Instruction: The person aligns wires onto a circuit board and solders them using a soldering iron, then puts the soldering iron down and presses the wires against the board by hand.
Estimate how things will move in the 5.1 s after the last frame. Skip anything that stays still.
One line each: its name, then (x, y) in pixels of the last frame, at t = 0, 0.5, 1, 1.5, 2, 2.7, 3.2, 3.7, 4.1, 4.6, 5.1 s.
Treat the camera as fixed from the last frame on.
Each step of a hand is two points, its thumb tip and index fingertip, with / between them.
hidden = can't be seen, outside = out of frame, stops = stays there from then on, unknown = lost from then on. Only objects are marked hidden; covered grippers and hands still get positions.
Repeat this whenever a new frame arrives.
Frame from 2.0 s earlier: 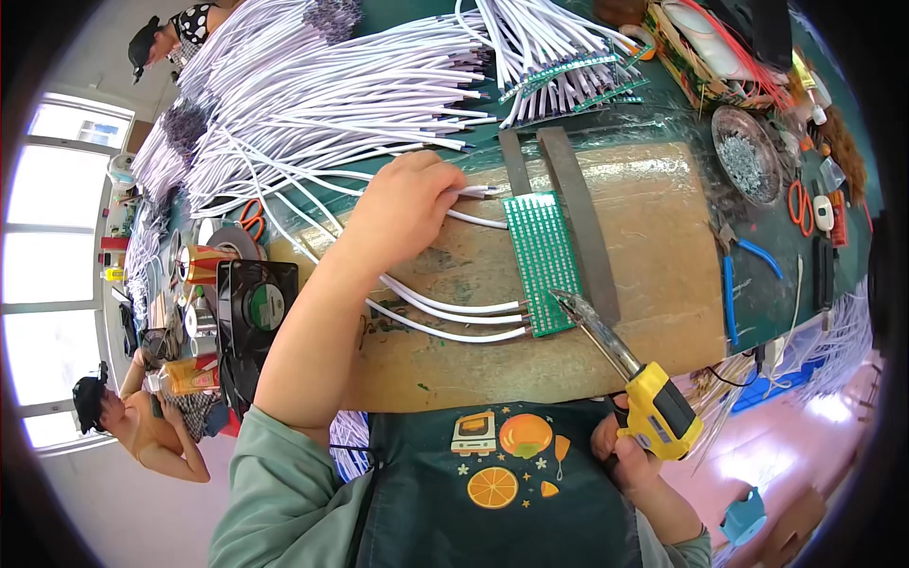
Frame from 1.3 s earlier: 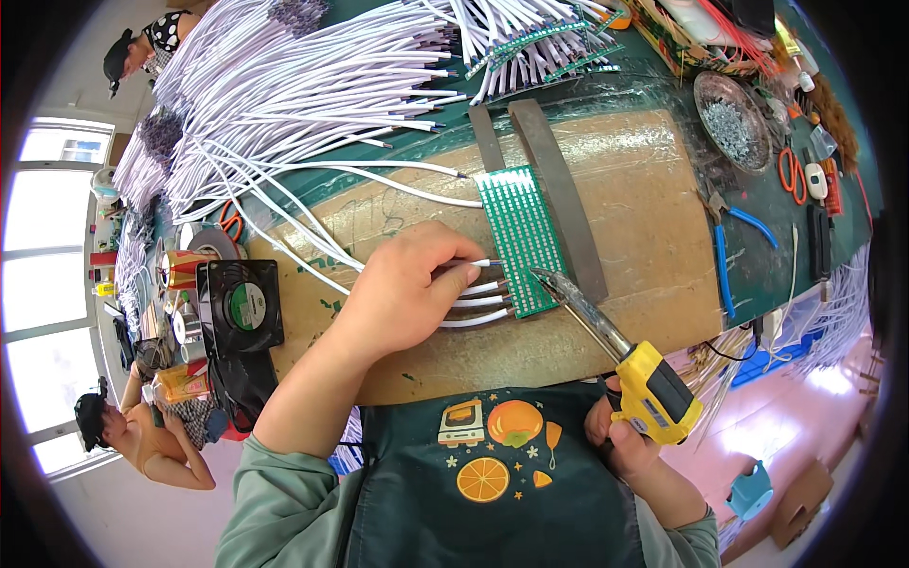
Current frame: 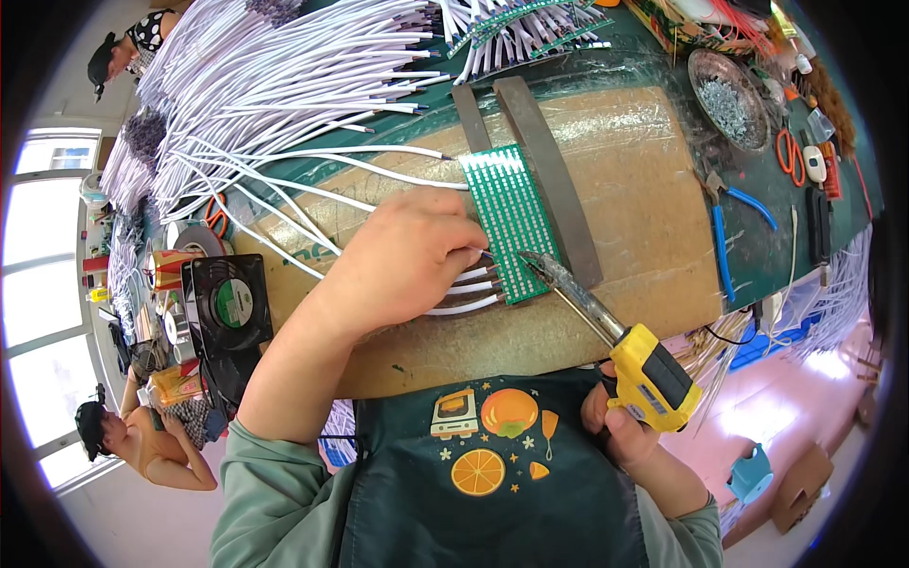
yellow soldering gun: (638, 354) (636, 352) (628, 349) (626, 348) (623, 347) (620, 345) (632, 349) (638, 347) (643, 346) (644, 342) (603, 236)
white wire: (301, 213) (319, 219) (320, 225) (318, 217) (318, 218) (320, 216) (319, 216) (318, 219) (310, 219) stops
white wire: (322, 151) (322, 151) (322, 151) (322, 151) (322, 151) (322, 151) (322, 151) (322, 151) (307, 153) (304, 156) (320, 224)
left hand: (472, 258)/(476, 247) (473, 261)/(477, 248) (480, 262)/(475, 258) (479, 262)/(477, 255) (480, 260)/(477, 253) (480, 262)/(483, 254) (479, 262)/(482, 254) (476, 266)/(478, 250) (426, 175)/(427, 145) (428, 194)/(427, 188) (507, 321)/(503, 308)

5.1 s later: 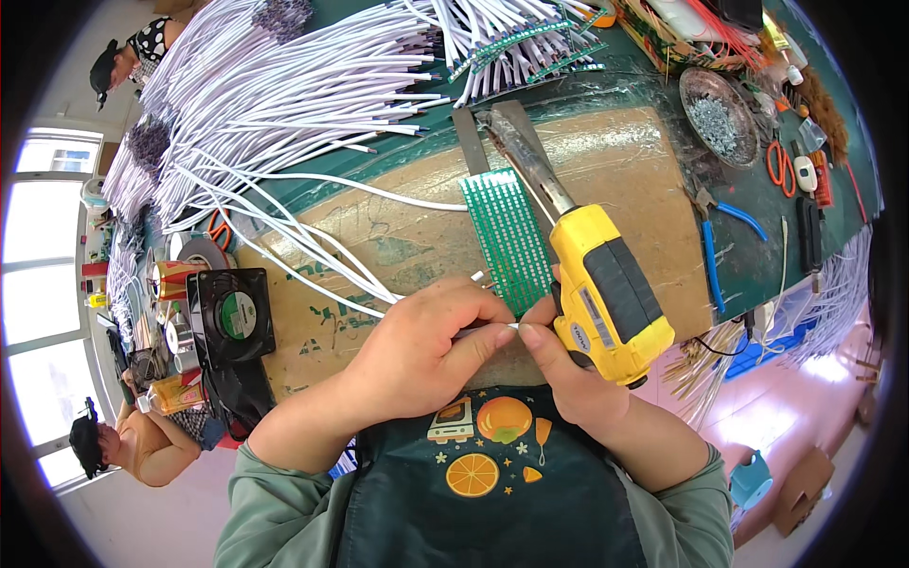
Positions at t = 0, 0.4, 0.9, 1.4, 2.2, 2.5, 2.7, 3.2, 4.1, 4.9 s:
yellow soldering gun: (592, 253) (600, 247) (590, 279) (606, 348) (603, 353) (604, 353) (615, 355) (623, 351) (579, 213) (604, 323)
white wire: (327, 243) (327, 243) (308, 223) (316, 223) (320, 228) stops
white wire: (341, 180) (341, 180) (341, 180) (341, 180) (341, 180) (341, 180) (341, 180) (341, 180) (320, 233) (315, 228)
left hand: (503, 334)/(499, 322) (503, 331)/(495, 324) (458, 265)/(450, 260) (468, 268)/(461, 260) (469, 269)/(462, 268) unknown
right hand: (526, 332)/(532, 314) (523, 337)/(548, 267) (527, 362)/(532, 355) (570, 410)/(574, 416) (573, 411)/(573, 399) (568, 417)/(568, 373) (574, 420)/(576, 365) (578, 415)/(582, 359) (519, 305)/(529, 277) (556, 395)/(561, 391)

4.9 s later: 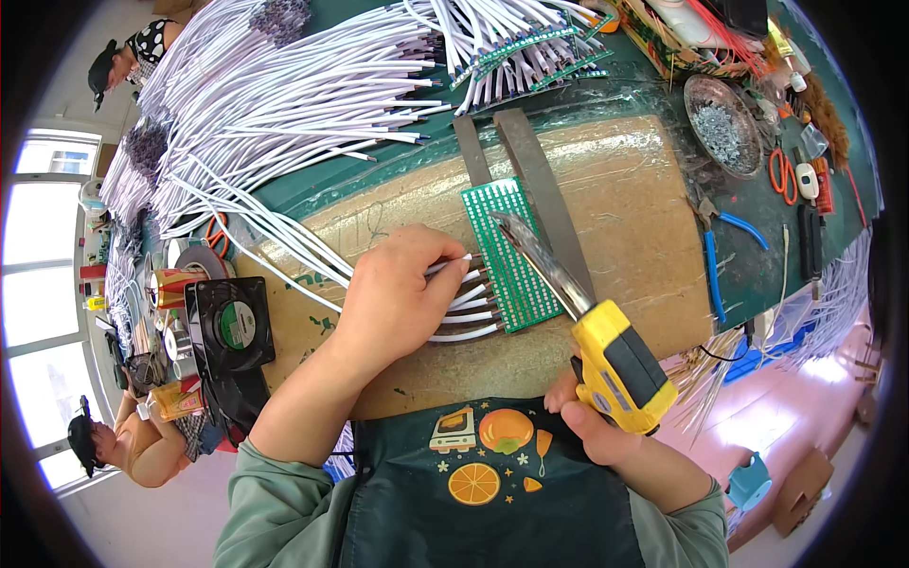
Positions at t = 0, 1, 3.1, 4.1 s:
yellow soldering gun: (606, 335) (600, 349) hidden (578, 277)
white wire: hidden hidden (255, 152) (280, 231)
right hand: (558, 406)/(563, 403) (567, 410)/(569, 385) (842, 412)/(866, 332) (516, 354)/(520, 333)

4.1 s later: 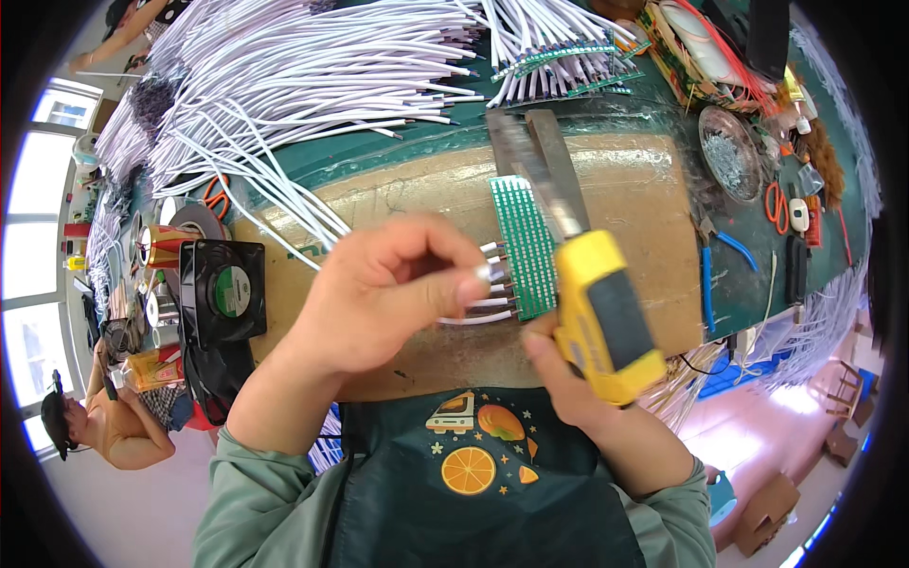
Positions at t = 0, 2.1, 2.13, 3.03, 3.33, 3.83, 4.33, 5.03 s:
yellow soldering gun: (594, 273) (602, 326) (602, 326) (617, 331) (644, 318) (654, 305) stops
white wire: (303, 192) hidden hidden (327, 227) (325, 229) (329, 237) stops
white wire: hidden hidden hidden hidden hidden (270, 133) (268, 132) (253, 148)
right hand: (529, 342)/(534, 321) (569, 392)/(573, 356) (568, 392)/(572, 356) (579, 398)/(579, 346) (610, 386)/(611, 326) (625, 370)/(617, 313) (623, 369)/(618, 311) (616, 367)/(618, 309)

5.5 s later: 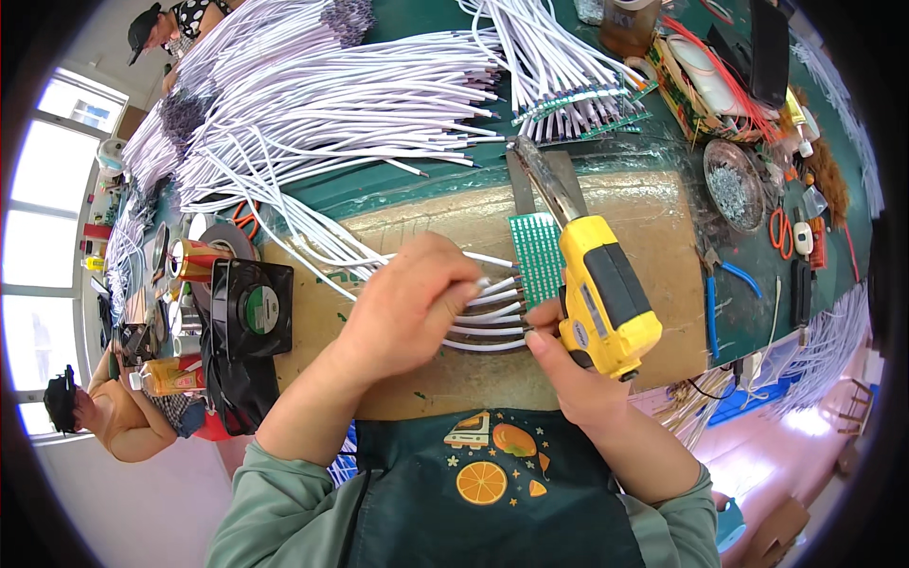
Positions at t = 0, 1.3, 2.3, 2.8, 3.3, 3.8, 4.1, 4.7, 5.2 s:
yellow soldering gun: (594, 257) (627, 309) (609, 341) (610, 338) (626, 340) (633, 337) (633, 333) (639, 278) (619, 251)
white wire: (307, 239) (327, 270) (342, 274) stops
white wire: hidden hidden hidden hidden hidden (377, 148) (346, 156) (376, 212) (390, 224)
left hand: (471, 290)/(471, 280) (491, 247)/(486, 236) (500, 256)/(492, 253) (501, 258)/(493, 252) (502, 257)/(494, 252) (503, 255)/(496, 250) (449, 162)/(447, 152) (510, 287)/(511, 274) (526, 327)/(525, 312)
right hand: (537, 337)/(545, 317) (565, 389)/(590, 324) (578, 408)/(587, 364) (580, 406)/(585, 370) (592, 408)/(594, 356) (601, 405)/(600, 352) (600, 402)/(600, 347) (559, 358)/(583, 313) (550, 331)/(570, 302)

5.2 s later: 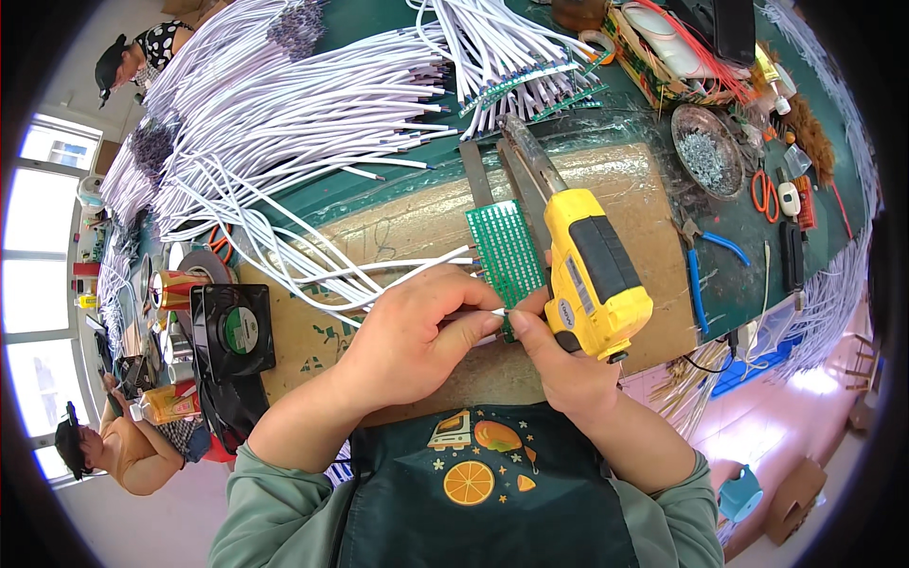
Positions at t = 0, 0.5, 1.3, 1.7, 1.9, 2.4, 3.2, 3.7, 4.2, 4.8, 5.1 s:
yellow soldering gun: (579, 234) (591, 283) (577, 310) (576, 310) (578, 310) (593, 308) (603, 309) (607, 313) (584, 246) (558, 225) (574, 258)
white wire: (325, 240) (309, 213) (315, 212) (318, 212) (318, 212) (316, 211) (280, 227) (280, 227) hidden hidden hidden
white wire: hidden hidden hidden hidden hidden hidden (319, 168) (298, 171) (290, 243) (296, 248) (280, 224)
left hand: (489, 323)/(487, 308) (451, 231)/(443, 224) unknown
right hand: (515, 326)/(532, 294) (544, 376)/(554, 326) (551, 383)/(556, 348) (555, 379)/(556, 355) (554, 380)/(554, 352) (566, 381)/(565, 329) (576, 379)/(572, 327) (574, 383)/(574, 329) (521, 334)/(528, 306) (498, 315)/(510, 289) (515, 348)/(526, 317)

